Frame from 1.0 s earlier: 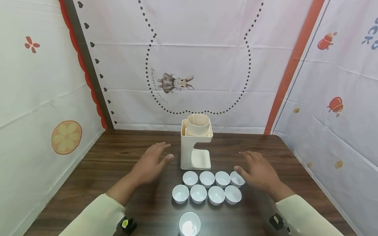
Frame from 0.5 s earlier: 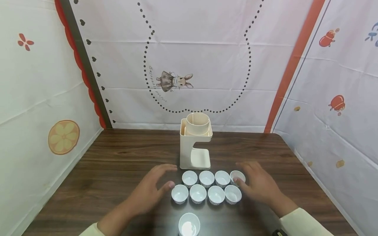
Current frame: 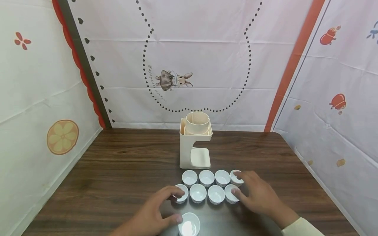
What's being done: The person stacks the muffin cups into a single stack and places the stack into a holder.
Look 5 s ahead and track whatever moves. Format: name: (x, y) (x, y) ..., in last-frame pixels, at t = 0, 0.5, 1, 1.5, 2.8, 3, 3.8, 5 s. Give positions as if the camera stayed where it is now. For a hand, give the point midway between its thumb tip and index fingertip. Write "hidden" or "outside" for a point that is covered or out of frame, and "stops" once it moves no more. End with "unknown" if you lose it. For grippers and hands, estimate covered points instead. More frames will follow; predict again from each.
white muffin cup: (189, 225) (189, 225) (191, 220) (191, 214) (192, 213) (192, 213) (192, 213) (192, 216)
white muffin cup: (232, 194) (232, 194) (234, 193) (233, 194) (224, 186) (218, 189) (203, 195) (192, 211)
left hand: (180, 208) (187, 225) (191, 222) (193, 217) stops
right hand: (231, 183) (229, 191) (228, 193) (229, 193) (221, 185) (215, 188) (199, 195) (192, 204)

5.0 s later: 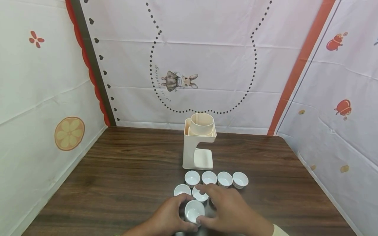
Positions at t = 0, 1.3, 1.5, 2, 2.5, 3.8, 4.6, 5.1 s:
white muffin cup: (218, 197) (218, 197) (218, 196) (218, 196) (216, 191) (198, 202) (194, 211) (194, 212)
right hand: (195, 204) (215, 195) (215, 195) (215, 194) (213, 190) (195, 201) (194, 204) (205, 192)

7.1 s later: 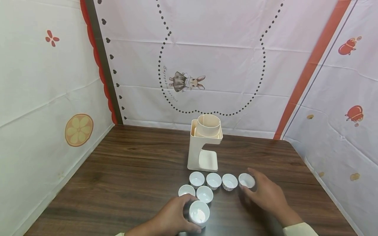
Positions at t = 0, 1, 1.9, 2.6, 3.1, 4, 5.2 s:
white muffin cup: (246, 182) (226, 188) (211, 199) (201, 207) (199, 212) (199, 212) hidden
right hand: (244, 179) (223, 186) (207, 197) (198, 205) (199, 205) (211, 192) (227, 179)

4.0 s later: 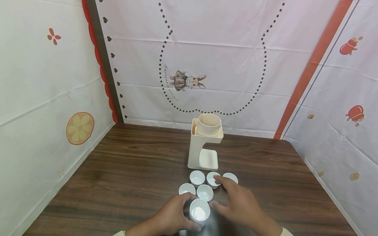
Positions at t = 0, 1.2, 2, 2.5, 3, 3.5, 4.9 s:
white muffin cup: (230, 178) (230, 181) (233, 178) (230, 176) (223, 181) (214, 189) (199, 205)
right hand: (211, 190) (228, 178) (230, 176) (228, 174) (219, 181) (211, 188) (198, 204)

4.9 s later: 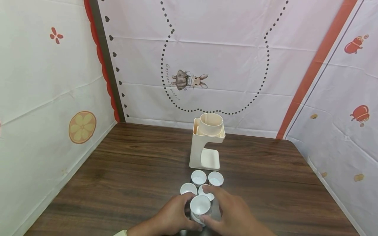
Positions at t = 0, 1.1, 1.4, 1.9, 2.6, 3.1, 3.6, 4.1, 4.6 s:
white muffin cup: (216, 179) (216, 179) (216, 179) (216, 179) (216, 179) (217, 178) (218, 178) (214, 185) (210, 190)
right hand: (200, 204) (215, 182) (217, 179) (216, 177) (214, 178) (215, 176) (217, 176) (213, 183) (209, 189)

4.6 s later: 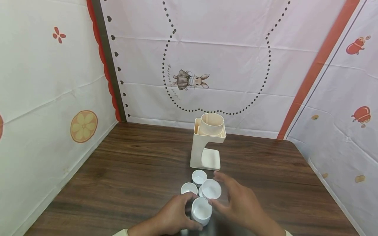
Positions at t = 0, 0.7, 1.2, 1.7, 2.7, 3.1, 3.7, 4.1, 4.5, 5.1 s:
white muffin cup: (211, 189) (204, 199) (202, 208) stops
white muffin cup: (201, 192) (201, 192) (201, 192) (201, 192) (201, 192) (207, 192) (209, 191) (213, 187) (214, 185) (209, 193)
right hand: (210, 189) (203, 198) (203, 199) (207, 191) (209, 190) (206, 191) (208, 190) (211, 184) (212, 183) (207, 192)

